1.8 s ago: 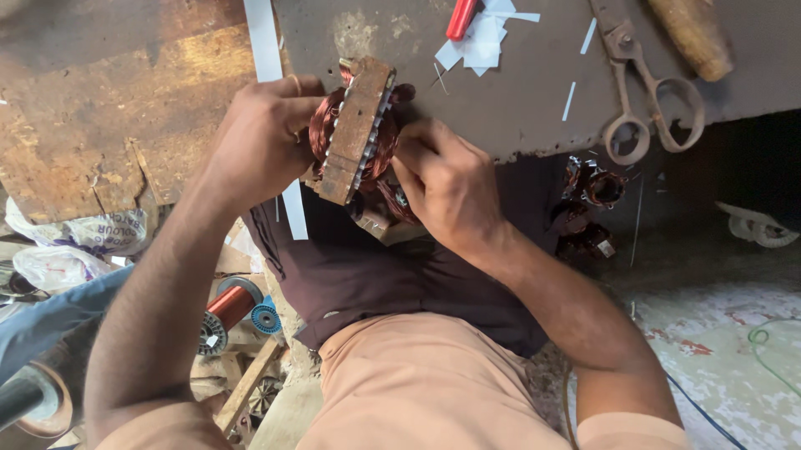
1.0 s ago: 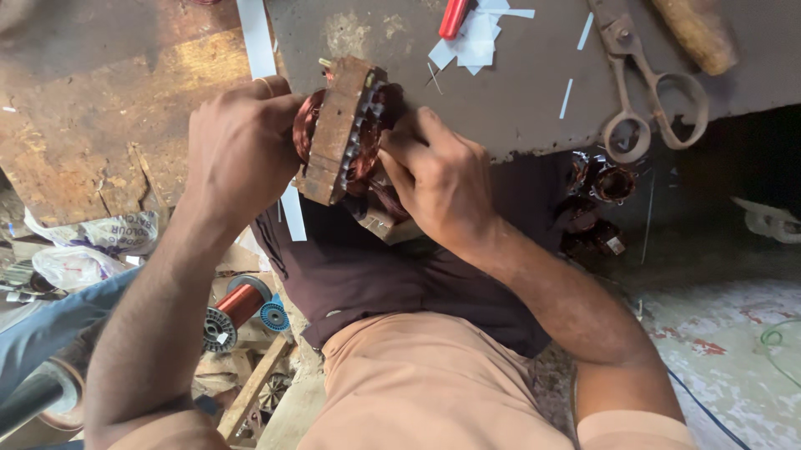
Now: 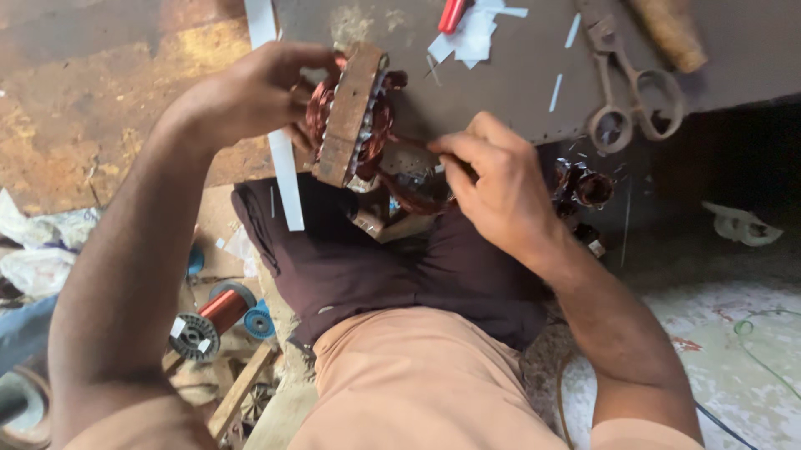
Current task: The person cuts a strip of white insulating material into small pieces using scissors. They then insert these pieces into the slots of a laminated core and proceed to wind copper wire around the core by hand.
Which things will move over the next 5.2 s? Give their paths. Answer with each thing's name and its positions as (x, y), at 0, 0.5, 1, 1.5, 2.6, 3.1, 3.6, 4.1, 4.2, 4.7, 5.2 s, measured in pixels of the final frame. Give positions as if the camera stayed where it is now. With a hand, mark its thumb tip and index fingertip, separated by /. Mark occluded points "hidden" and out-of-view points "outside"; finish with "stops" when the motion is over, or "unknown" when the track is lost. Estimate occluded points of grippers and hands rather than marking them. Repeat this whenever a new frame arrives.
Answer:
laminated core with copper windings: (349, 115) (348, 111) (326, 120) (333, 129) (330, 145) (347, 138) stops
left hand: (329, 111)/(358, 73) (309, 114)/(340, 60) (301, 90)/(307, 51) (314, 104)/(350, 69) (341, 97)/(363, 63) (354, 111)/(362, 70) (333, 127)/(332, 52) (319, 136)/(336, 122) (334, 144)/(349, 132) (355, 138)/(359, 126) (348, 137)/(357, 117)
right hand: (445, 158)/(433, 138) (441, 151)/(439, 133) (355, 178)/(310, 149) (454, 160)/(444, 138) (449, 156)/(428, 154) (397, 178)/(383, 165) (401, 170)/(387, 156) (403, 166)/(392, 152) (400, 166)/(388, 151) (397, 161)/(390, 148) (394, 162)/(397, 151)

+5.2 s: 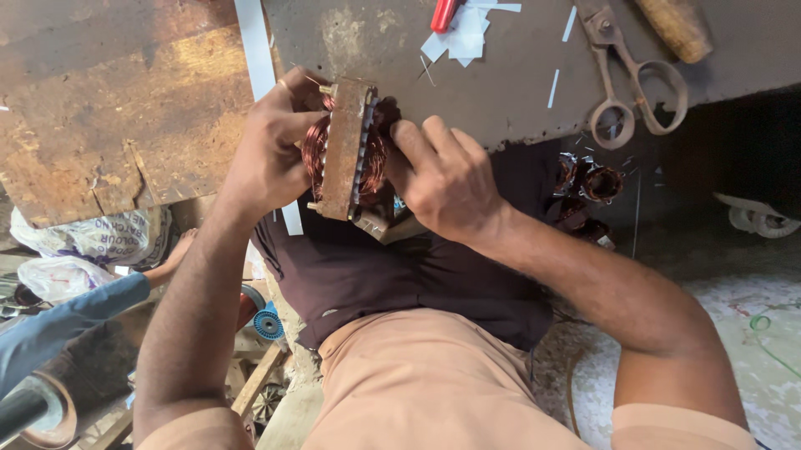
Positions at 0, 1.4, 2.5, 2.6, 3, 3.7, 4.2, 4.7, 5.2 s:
left hand: (347, 142)/(355, 122) (339, 144)/(345, 127) (326, 143)/(332, 124) (327, 144)/(332, 124) (318, 137)/(326, 119) (349, 140)/(360, 84) (346, 141)/(368, 76) (349, 147)/(365, 81) (346, 141)/(362, 75)
right hand: (393, 166)/(396, 155) (380, 158)/(386, 138) (387, 153)/(383, 134) (386, 153)/(384, 134) (384, 150)/(383, 135) (390, 149)/(398, 147) (401, 155)/(404, 153) (406, 163)/(406, 158) (407, 171)/(405, 166)

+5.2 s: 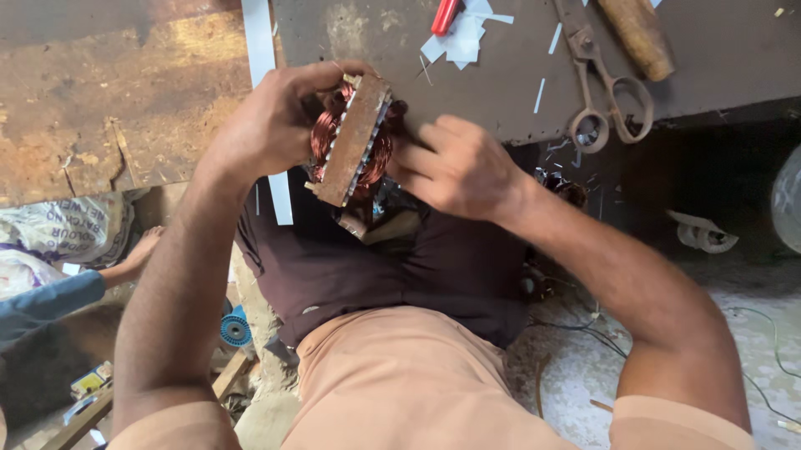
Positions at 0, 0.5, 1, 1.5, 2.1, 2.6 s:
small white insulation piece: hidden (451, 110) (398, 240) (407, 260) hidden hidden
left hand: (349, 137)/(369, 74) (318, 133)/(313, 47) (389, 250)/(390, 218) (399, 266)/(395, 251) (284, 130)/(284, 126) (344, 129)/(348, 76)
right hand: (407, 168)/(406, 162) (443, 154)/(465, 108) (412, 249)/(418, 233) (411, 263)/(415, 250) (397, 159)/(398, 149) (402, 158)/(403, 149)

